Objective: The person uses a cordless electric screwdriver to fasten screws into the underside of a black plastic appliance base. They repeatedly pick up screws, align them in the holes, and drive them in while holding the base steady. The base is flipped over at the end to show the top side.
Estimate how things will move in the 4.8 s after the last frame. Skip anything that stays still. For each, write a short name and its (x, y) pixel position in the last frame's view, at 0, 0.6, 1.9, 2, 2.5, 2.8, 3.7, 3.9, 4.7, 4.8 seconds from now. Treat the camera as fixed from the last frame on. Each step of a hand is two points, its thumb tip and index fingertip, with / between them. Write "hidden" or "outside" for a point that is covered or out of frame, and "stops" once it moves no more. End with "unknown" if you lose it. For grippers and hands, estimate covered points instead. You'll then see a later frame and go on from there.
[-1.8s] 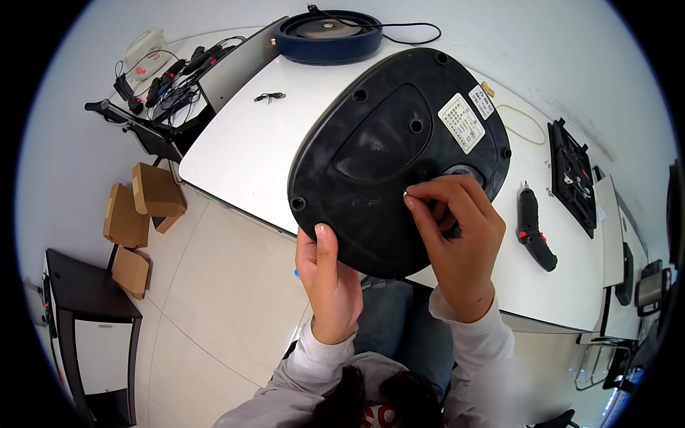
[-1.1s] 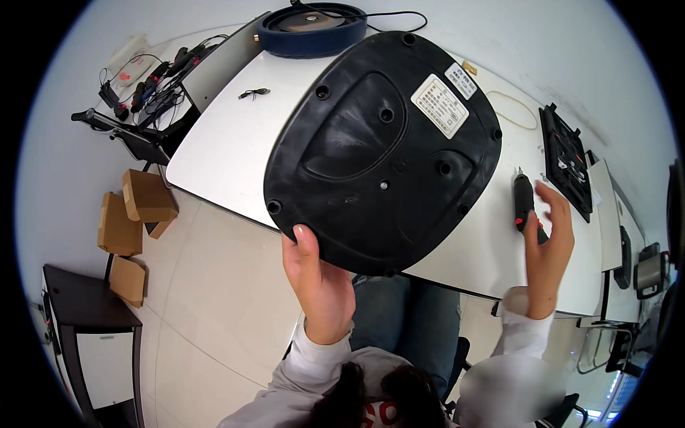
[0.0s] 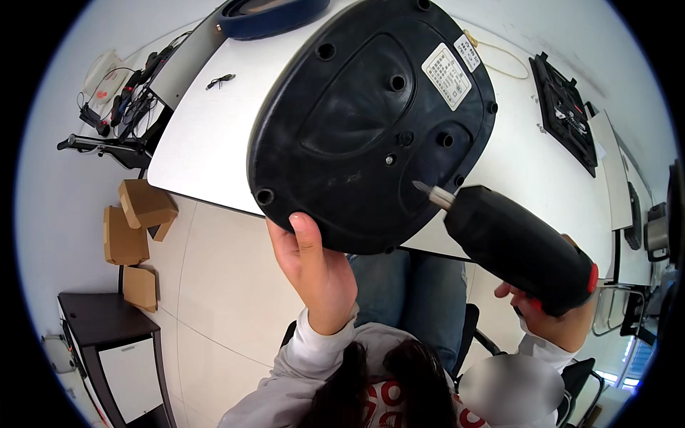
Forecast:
black plastic appliance base: (371, 126) (384, 133) (412, 147) (412, 147) (408, 147) stops
black and red cordless screwdriver: (519, 249) (499, 225) (498, 247) (498, 247) (496, 241) stops
left hand: (284, 220)/(288, 174) (315, 225)/(300, 180) (353, 234)/(323, 183) (353, 234)/(323, 183) (350, 239)/(324, 187) (347, 238)/(321, 189) unknown
right hand: (509, 299)/(528, 262) (500, 282)/(509, 241) (481, 297)/(494, 262) (480, 297)/(494, 262) (483, 292)/(497, 260) stops

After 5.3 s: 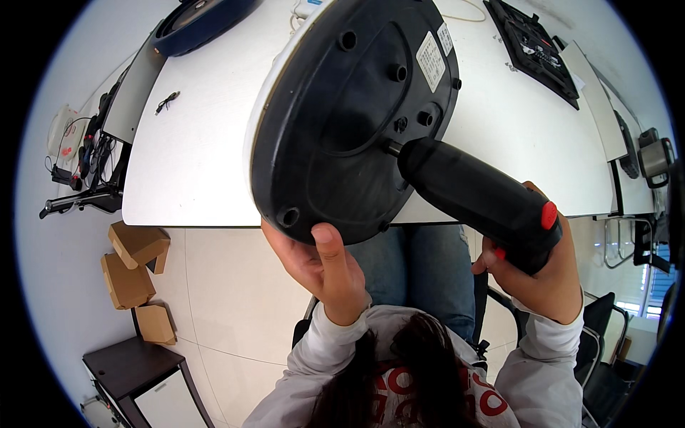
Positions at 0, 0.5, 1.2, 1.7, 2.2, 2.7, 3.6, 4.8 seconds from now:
black plastic appliance base: (354, 117) (359, 111) (312, 112) (293, 133) (287, 158) (288, 192) (312, 140) (306, 110)
black and red cordless screwdriver: (479, 200) (554, 229) (551, 211) (508, 123) (491, 110) stops
left hand: (313, 235)/(276, 183) (308, 237)/(276, 188) (242, 244)/(233, 196) (226, 246)/(222, 203) (227, 265)/(228, 228) (230, 289)/(228, 252) (238, 271)/(238, 220) (247, 238)/(251, 186)
right hand: (486, 259)/(494, 215) (552, 286)/(535, 230) (546, 264)/(538, 217) (499, 161)/(519, 133) (503, 107)/(504, 88) (503, 48)/(508, 46) (512, 28)/(514, 27) (273, 84)/(277, 70)

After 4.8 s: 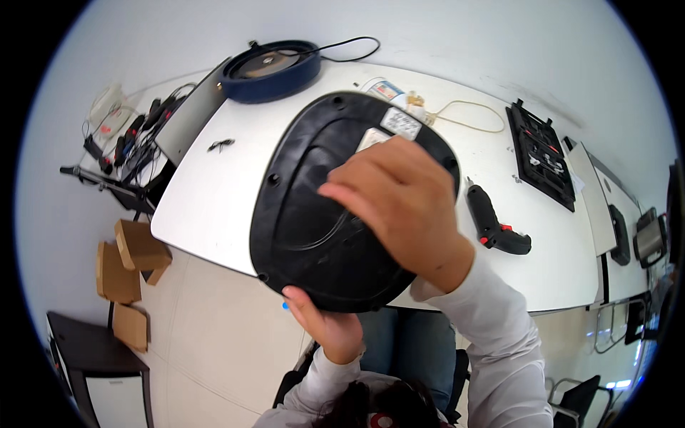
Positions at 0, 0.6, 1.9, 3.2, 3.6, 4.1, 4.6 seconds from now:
black plastic appliance base: (345, 205) (346, 209) (365, 210) (394, 222) (405, 225) stops
black and red cordless screwdriver: (489, 223) (489, 223) (504, 215) (501, 262) (519, 250) (512, 260) (511, 257)
left hand: (279, 292)/(287, 252) (278, 296)/(288, 255) (287, 294)/(286, 255) (341, 309)/(312, 265) (364, 309)/(329, 266) (370, 310)/(331, 268) (366, 312)/(326, 270)
right hand: (337, 194)/(344, 188) (333, 208)/(339, 201) (508, 245)/(510, 224) (504, 312)/(518, 271) (524, 300)/(527, 259) (506, 312)/(513, 273) (508, 310)/(516, 268)

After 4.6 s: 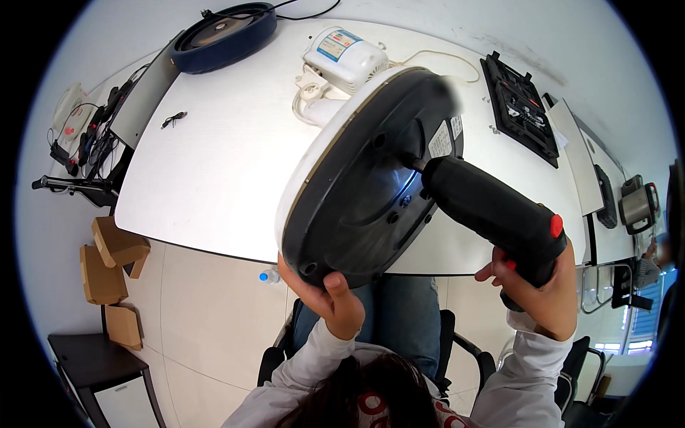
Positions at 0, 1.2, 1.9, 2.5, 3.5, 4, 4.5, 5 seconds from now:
black plastic appliance base: (369, 178) (367, 176) (346, 174) (353, 175) (355, 176) (359, 157) stops
black and red cordless screwdriver: (497, 214) (495, 218) (454, 244) (461, 242) (459, 247) (510, 161) (481, 196) (484, 195)
left hand: (329, 283)/(285, 237) (323, 283)/(283, 236) (283, 289)/(272, 237) (298, 286)/(271, 237) (301, 284)/(270, 243) (292, 249)/(273, 209) (287, 259)/(265, 219) (294, 262)/(270, 220)
right hand: (495, 276)/(502, 226) (494, 274)/(505, 231) (465, 300)/(478, 246) (478, 301)/(495, 242) (482, 290)/(499, 238) (511, 243)/(542, 162) (490, 263)/(544, 200) (496, 266)/(532, 163)

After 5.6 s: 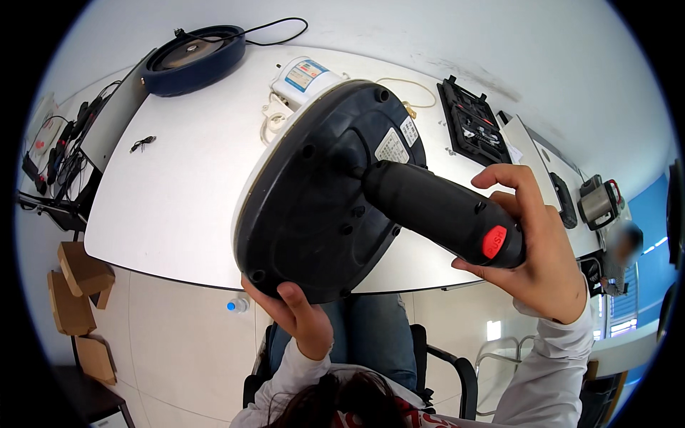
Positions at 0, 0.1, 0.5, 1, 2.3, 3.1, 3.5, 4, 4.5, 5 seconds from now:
black plastic appliance base: (327, 190) (328, 191) (330, 194) (331, 194) (334, 194) (312, 193) stops
black and red cordless screwdriver: (443, 212) (444, 212) (446, 212) (446, 214) (449, 218) (422, 223) (426, 225) (423, 227) stops
left hand: (276, 290)/(242, 253) (277, 289)/(243, 254) (282, 291)/(253, 253) (284, 294)/(256, 253) (287, 293)/(258, 253) (250, 283)/(231, 252) (256, 282)/(231, 251) stops
right hand: (465, 266)/(483, 183) (466, 267)/(483, 185) (466, 267)/(483, 188) (464, 267)/(481, 189) (468, 268)/(484, 194) (444, 270)/(468, 204) (454, 259)/(463, 200) (452, 262)/(460, 203) (454, 263)/(459, 202) (455, 268)/(459, 204)

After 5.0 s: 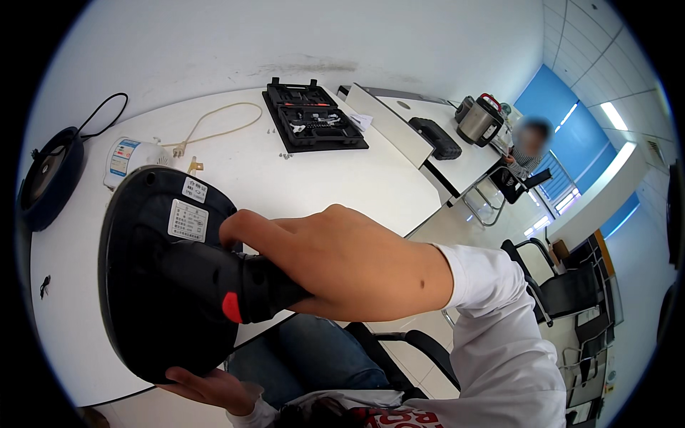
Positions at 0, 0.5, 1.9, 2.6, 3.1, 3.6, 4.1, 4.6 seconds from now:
black plastic appliance base: (169, 273) (170, 273) (171, 275) (172, 275) (175, 275) (174, 275) (179, 275) (155, 282)
black and red cordless screwdriver: (224, 279) (225, 280) (229, 280) (233, 283) (237, 280) (238, 272) (243, 278) (297, 264)
left hand: (163, 373)/(142, 355) (165, 375)/(142, 353) (169, 378)/(142, 356) (171, 379)/(144, 358) (171, 377)/(145, 356) (170, 379)/(146, 357) (174, 378)/(149, 356) (149, 382)/(128, 348)
right hand: (287, 294)/(238, 239) (291, 291)/(241, 239) (299, 295)/(232, 230) (306, 297)/(226, 229) (303, 292)/(236, 230) (302, 287)/(238, 227) (305, 290)/(240, 235) (344, 304)/(306, 223)

